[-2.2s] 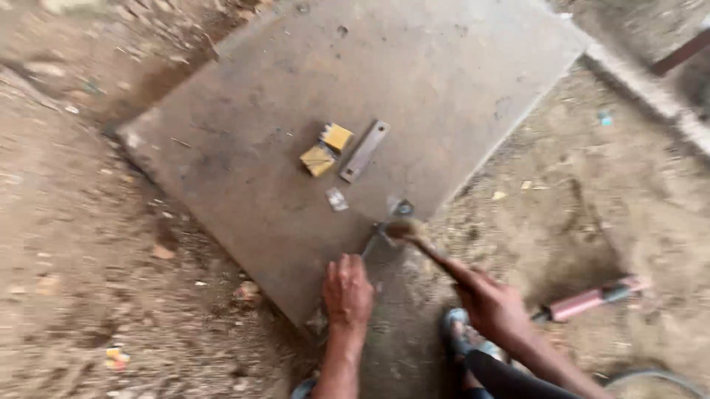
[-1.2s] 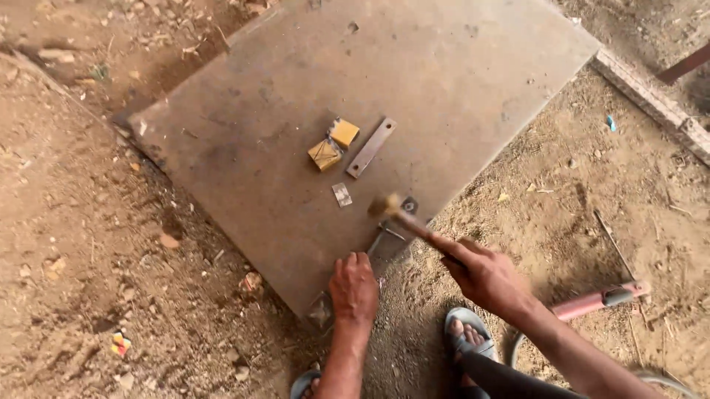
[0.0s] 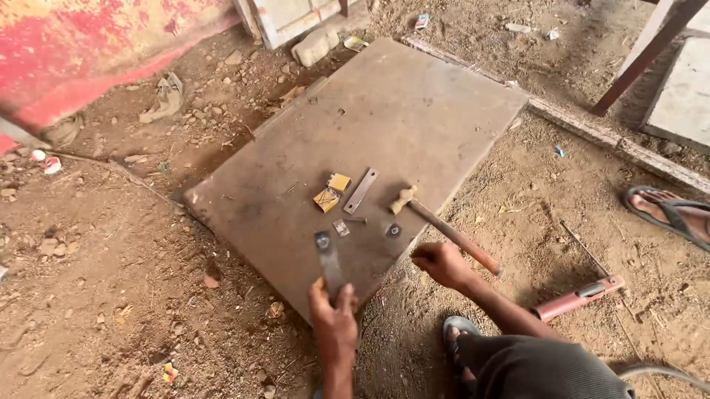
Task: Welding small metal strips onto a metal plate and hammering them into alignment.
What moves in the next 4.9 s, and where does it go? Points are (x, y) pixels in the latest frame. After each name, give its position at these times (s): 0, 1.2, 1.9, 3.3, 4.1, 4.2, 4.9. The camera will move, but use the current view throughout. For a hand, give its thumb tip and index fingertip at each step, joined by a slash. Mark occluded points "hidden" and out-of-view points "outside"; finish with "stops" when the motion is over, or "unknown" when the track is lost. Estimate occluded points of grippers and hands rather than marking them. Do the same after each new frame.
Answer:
metal strip with dark welded end: (330, 266) (413, 274) (425, 279) (373, 285) (376, 265) stops
red welding electrode holder: (577, 298) (577, 298) (577, 298) (577, 298) (600, 293) (599, 292) (670, 276)
small metal punch pin: (356, 219) (421, 241) (437, 248) (431, 292) stops
left hand: (350, 284)/(334, 273) (419, 288)/(410, 278) (432, 293)/(424, 281) (389, 290)/(385, 284) (343, 256)/(337, 257) (338, 271)/(328, 270) outside/(438, 398)
right hand: (415, 260)/(412, 255) (423, 249)/(421, 248) (440, 254)/(433, 246) (512, 376)/(510, 373) (588, 281)/(575, 295) (583, 278)/(575, 295) (583, 291)/(592, 287)

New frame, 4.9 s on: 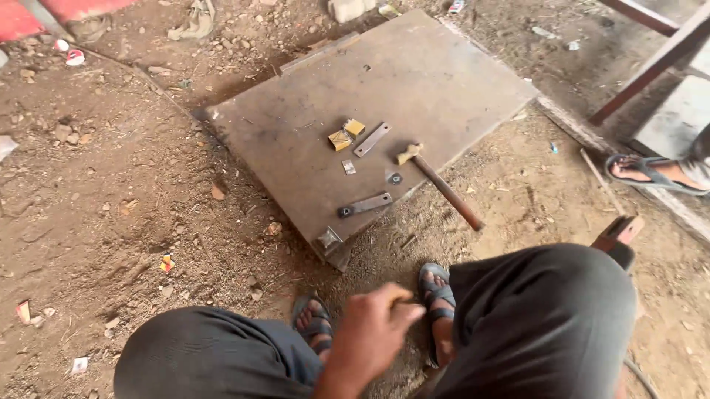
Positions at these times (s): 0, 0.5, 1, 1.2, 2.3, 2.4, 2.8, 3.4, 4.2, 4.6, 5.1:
red welding electrode holder: (617, 238) (542, 215) (451, 215) (444, 212) (444, 218) (443, 212) (445, 215) (444, 217) (444, 216) (444, 216) (444, 222)
left hand: (416, 302)/(404, 296) (490, 304)/(473, 293) (451, 281)/(443, 267) (445, 281)/(437, 270) (446, 277)/(435, 264) (445, 276)/(436, 263) (444, 275)/(432, 266) (443, 275)/(430, 264) (444, 281)/(433, 267) stops
right hand: (542, 246)/(551, 246) (524, 256)/(546, 232) (445, 258)/(460, 208) (442, 258)/(458, 211) (438, 264)/(455, 223) (437, 259)/(452, 218) (438, 262)/(454, 220) (436, 265)/(454, 224) (436, 263)/(454, 223) (434, 263)/(451, 224) (435, 269)/(454, 230)

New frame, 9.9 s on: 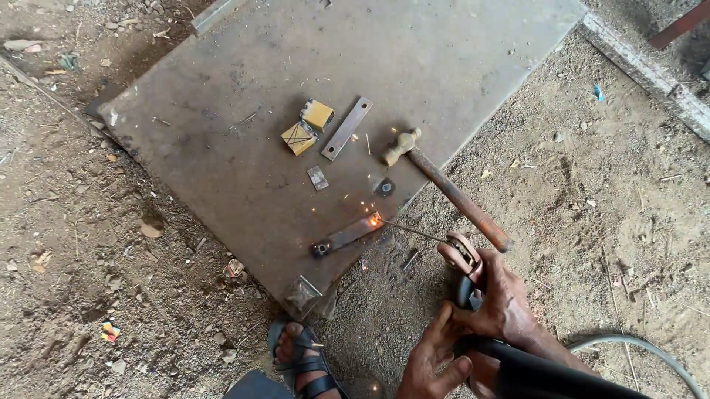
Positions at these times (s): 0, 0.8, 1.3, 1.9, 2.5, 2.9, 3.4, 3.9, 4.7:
right hand: (451, 307)/(474, 251) (450, 305)/(474, 248) (452, 311)/(467, 248) (448, 304)/(472, 247) (445, 306)/(469, 248) (448, 303)/(469, 244) (440, 306)/(462, 248) (443, 304)/(463, 245) (443, 303)/(452, 244)

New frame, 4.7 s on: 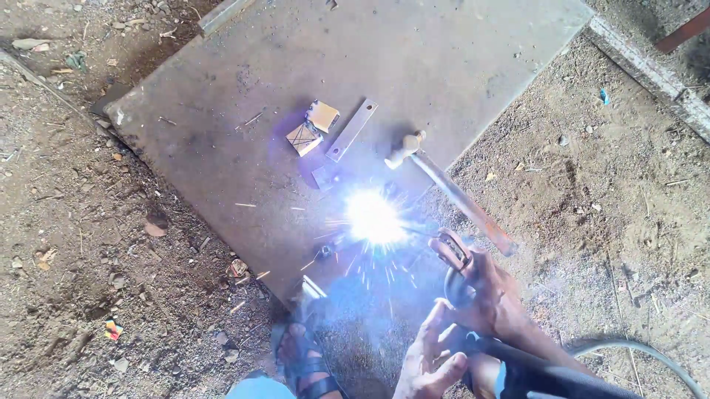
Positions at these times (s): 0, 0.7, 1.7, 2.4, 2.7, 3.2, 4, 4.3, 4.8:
ball-peen hammer with wooden handle: (453, 193) (453, 193) (453, 193) (453, 193) (453, 193) (453, 193) (453, 193) (453, 193) (434, 218)
red welding electrode holder: (455, 258) (457, 258) (462, 259) (459, 259) (467, 257) (458, 257) (600, 279) (601, 274) (601, 274)
left hand: (460, 356)/(436, 304) (462, 358)/(439, 305) (464, 358)/(443, 305) (465, 356)/(441, 304) (465, 355)/(445, 304) (464, 355)/(440, 305) (380, 260)/(360, 237) (378, 262)/(366, 248) (429, 351)/(421, 340)
right hand: (445, 304)/(455, 244) (448, 305)/(467, 247) (451, 306)/(470, 246) (446, 304)/(467, 247) (451, 301)/(473, 246) (449, 306)/(468, 246) (615, 253)/(609, 255) (501, 223)/(516, 190) (457, 235)/(447, 208)

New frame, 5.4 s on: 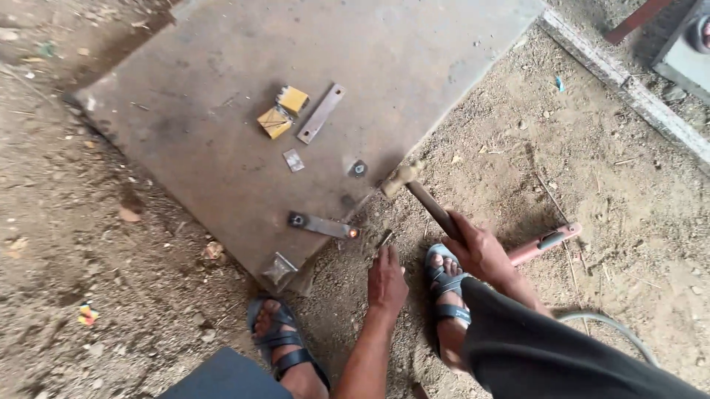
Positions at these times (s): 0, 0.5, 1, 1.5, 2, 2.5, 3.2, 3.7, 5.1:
ball-peen hammer with wooden handle: (433, 207) (477, 236) (544, 229) (555, 237) (541, 258) (507, 262) (430, 257) (443, 266) (489, 263)
metal strip with dark welded end: (323, 226) (323, 226) (323, 226) (323, 226) (323, 226) (323, 226) (323, 226) (323, 226) (337, 210)
small metal punch pin: (385, 238) (396, 241) (364, 267) (359, 248) (359, 233) hidden hidden hidden hidden
left hand: (396, 273)/(392, 248) (404, 265)/(402, 255) (388, 279)/(377, 286) (362, 248)/(355, 241) (359, 241)/(358, 241) (362, 234)/(353, 233) (366, 258)/(351, 246) (372, 276)/(357, 271) (336, 238)/(337, 236)
right hand: (445, 243)/(449, 214) (486, 278)/(495, 250) (550, 262)/(563, 239) (571, 271)/(588, 245) (524, 295)/(543, 258) (517, 300)/(522, 264) (459, 280)/(444, 254) (462, 282)/(447, 258) (495, 307)/(506, 273)

